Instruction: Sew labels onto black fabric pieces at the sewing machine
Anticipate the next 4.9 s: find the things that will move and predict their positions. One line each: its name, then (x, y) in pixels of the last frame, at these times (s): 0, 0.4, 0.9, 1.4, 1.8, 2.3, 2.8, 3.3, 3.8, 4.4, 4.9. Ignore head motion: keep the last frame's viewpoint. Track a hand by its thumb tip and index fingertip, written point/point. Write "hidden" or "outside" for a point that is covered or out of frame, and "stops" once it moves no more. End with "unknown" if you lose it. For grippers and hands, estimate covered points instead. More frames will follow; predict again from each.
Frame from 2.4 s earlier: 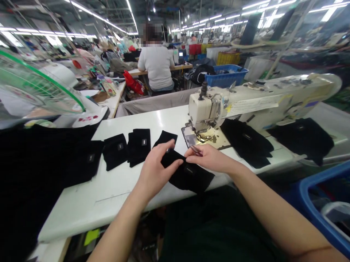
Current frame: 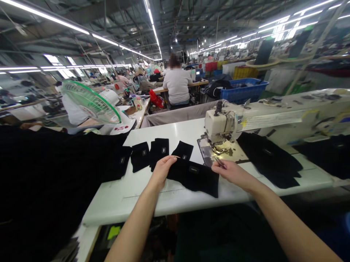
black labeled fabric piece: (193, 176) (194, 180) (195, 175) (191, 180) (195, 174) (180, 162) (176, 158) (160, 158) (155, 155) (147, 162) (116, 169)
small stack of black labeled fabric: (159, 151) (159, 151) (159, 151) (159, 151) (159, 151) (159, 151) (159, 151) (152, 158) hidden hidden hidden
small thread snips: (220, 163) (220, 169) (209, 146) (205, 145) (206, 144) hidden hidden hidden hidden hidden hidden
left hand: (178, 158)/(180, 158) (180, 158)/(183, 158) (189, 157)/(189, 155) (187, 168)/(185, 165) (196, 193)/(194, 184) (169, 169)/(168, 167) (170, 173)/(169, 172) (154, 169)/(152, 168) (150, 170)/(143, 163) (140, 178)/(136, 174) (104, 183)/(102, 182)
right hand: (211, 167)/(217, 172) (209, 174)/(214, 175) (195, 152)/(200, 155) (194, 147)/(195, 153) (193, 148)/(197, 149) (186, 147)/(188, 146) (177, 142)/(179, 141) (156, 145)/(158, 143) (150, 141)/(153, 140) (141, 148)/(144, 147) (115, 157)/(118, 155)

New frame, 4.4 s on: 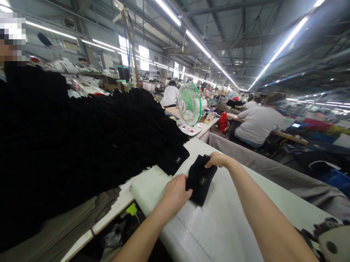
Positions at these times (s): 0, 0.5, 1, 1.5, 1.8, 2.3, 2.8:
black labeled fabric piece: (200, 179) (174, 160) (185, 172) (216, 226) (233, 246) outside outside
left hand: (188, 190)/(187, 182) (163, 165)/(163, 163) (175, 179)/(168, 152) (210, 236)/(212, 214) (220, 257)/(221, 240) outside outside
right hand: (202, 160)/(203, 160) (179, 149)/(181, 149) (202, 169)/(206, 168) (245, 234)/(243, 221) outside outside outside

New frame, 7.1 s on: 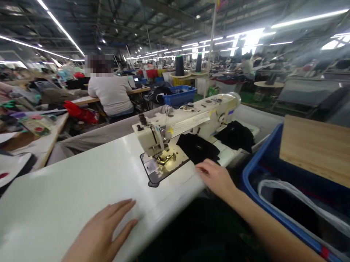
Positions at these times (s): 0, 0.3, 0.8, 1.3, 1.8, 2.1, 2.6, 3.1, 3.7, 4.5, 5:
small thread snips: hidden hidden (225, 151) (221, 173) (205, 160) (203, 166) (184, 202) (192, 210) (188, 206) (186, 206) (190, 209)
black labeled fabric piece: (198, 148) (198, 148) (201, 151) (195, 176) (183, 193) (175, 195) (157, 199) (162, 197) (163, 193) (163, 191) (159, 182)
right hand: (198, 172)/(194, 172) (218, 161)/(212, 157) (217, 150)/(212, 149) (204, 173)/(199, 170) (193, 167)/(195, 168) (191, 174)/(194, 175) (173, 206)/(173, 204) (185, 204)/(175, 205) (186, 199)/(178, 201) (187, 200)/(180, 202) (190, 202)/(178, 198)

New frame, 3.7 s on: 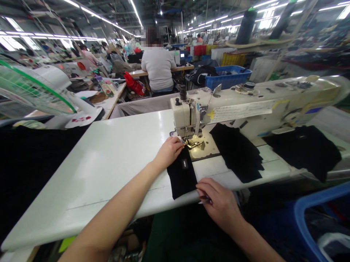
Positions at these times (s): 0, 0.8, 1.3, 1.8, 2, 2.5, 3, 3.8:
small thread snips: (205, 199) (203, 198) (206, 202) (197, 179) (195, 171) (191, 159) (201, 168) (232, 146)
black labeled fabric piece: (182, 173) (183, 172) (182, 163) (178, 150) (177, 145) (173, 135) (170, 132) (155, 145)
black labeled fabric piece: hidden hidden hidden hidden hidden hidden (235, 149) (228, 145)
left hand: (183, 146)/(185, 147) (182, 150)/(186, 147) (190, 196)/(198, 188) (189, 179)/(194, 173) (187, 171)/(191, 165) (183, 155)/(187, 152) (182, 149)/(186, 146) (164, 166)/(170, 159)
right hand: (204, 191)/(195, 189) (205, 193)/(197, 191) (207, 195)/(196, 186) (199, 177)/(192, 171) (196, 168)/(190, 164) (192, 158)/(188, 155) (205, 167)/(196, 162) (226, 143)/(228, 142)

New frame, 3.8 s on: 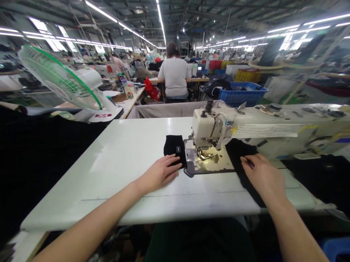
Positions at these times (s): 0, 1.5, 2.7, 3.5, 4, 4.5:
small thread snips: (250, 163) (230, 211) (230, 214) (226, 214) (222, 219) (222, 217)
black labeled fabric piece: (174, 150) (155, 155) stops
black labeled fabric piece: (245, 162) (187, 192) (197, 225) (191, 192) (193, 192) (195, 184)
left hand: (177, 173)/(183, 166) (185, 164)/(182, 166) (211, 203)/(209, 203) (185, 158)/(187, 158) (195, 158)/(195, 159) (198, 158)/(198, 160)
right hand: (244, 159)/(245, 159) (216, 209)/(215, 211) (213, 208)/(212, 196) (212, 210)/(209, 215) (209, 215)/(207, 211) (218, 209)/(208, 203)

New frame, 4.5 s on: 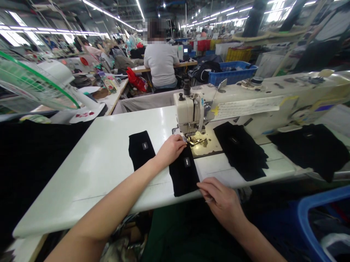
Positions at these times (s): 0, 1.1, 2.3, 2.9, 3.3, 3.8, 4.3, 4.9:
small thread snips: (209, 196) (203, 195) (202, 193) (196, 169) (204, 167) (217, 161) (233, 142) (247, 174)
black labeled fabric piece: (184, 171) (183, 167) (183, 156) (180, 143) (176, 133) (173, 127) (171, 129) (149, 136)
black labeled fabric piece: hidden hidden hidden hidden hidden (241, 144) (232, 142) (224, 167)
left hand: (186, 146)/(187, 148) (186, 144)/(188, 144) (192, 190)/(198, 185) (190, 169)/(194, 164) (187, 155)/(190, 152) (185, 145)/(188, 144) (183, 149)/(185, 141) (165, 164)/(167, 147)
right hand: (206, 190)/(196, 186) (203, 188)/(196, 187) (208, 190)/(196, 183) (201, 168)/(193, 164) (209, 165)/(198, 159) (221, 159)/(211, 152) (227, 141)/(227, 141) (227, 166)/(226, 165)

